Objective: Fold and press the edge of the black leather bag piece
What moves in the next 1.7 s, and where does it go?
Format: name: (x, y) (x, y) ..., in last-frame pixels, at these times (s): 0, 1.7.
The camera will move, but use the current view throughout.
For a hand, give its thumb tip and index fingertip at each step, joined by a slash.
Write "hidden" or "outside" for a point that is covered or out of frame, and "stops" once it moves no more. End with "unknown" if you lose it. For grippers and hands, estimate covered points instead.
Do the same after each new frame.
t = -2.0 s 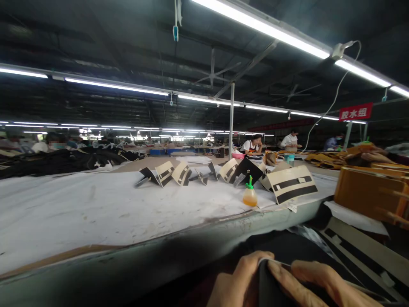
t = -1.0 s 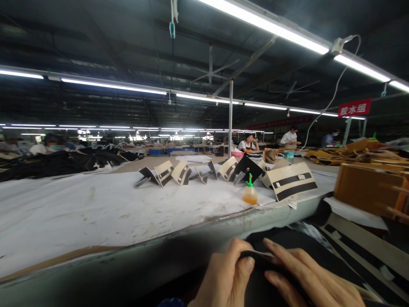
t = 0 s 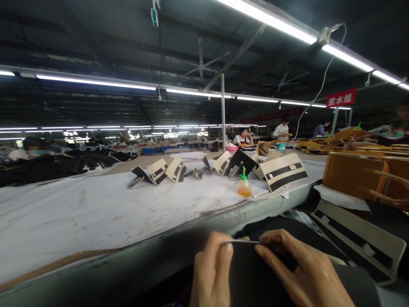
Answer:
black leather bag piece: (262, 281) (250, 275)
left hand: (228, 242)/(238, 249) (212, 240)/(225, 244)
right hand: (260, 242)/(261, 244) (257, 233)/(248, 233)

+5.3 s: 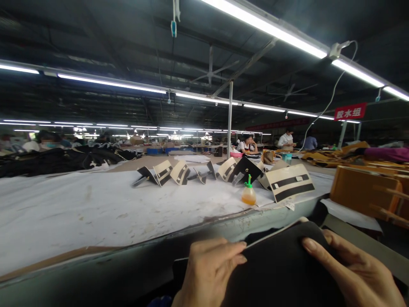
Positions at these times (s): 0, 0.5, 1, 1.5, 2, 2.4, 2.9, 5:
black leather bag piece: (272, 273) (274, 279) (271, 280) (274, 288) (271, 289) (275, 293) (277, 296) (227, 245)
left hand: (242, 254)/(249, 248) (248, 252)/(255, 247) (253, 254)/(262, 249) (250, 261)/(260, 267) (254, 262)/(262, 271) (263, 256)/(269, 275) (269, 267)/(272, 285) unknown

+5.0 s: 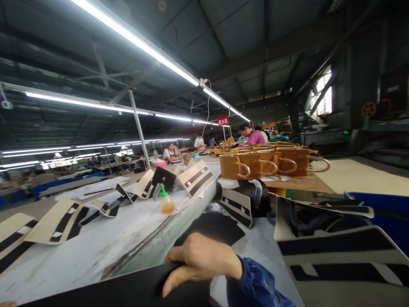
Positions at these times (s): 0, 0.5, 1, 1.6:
black leather bag piece: (121, 290) (214, 213) (246, 198) (246, 198)
right hand: (158, 303)/(171, 271) (228, 208)/(227, 210) (207, 217)/(207, 212) (191, 250)/(192, 246)

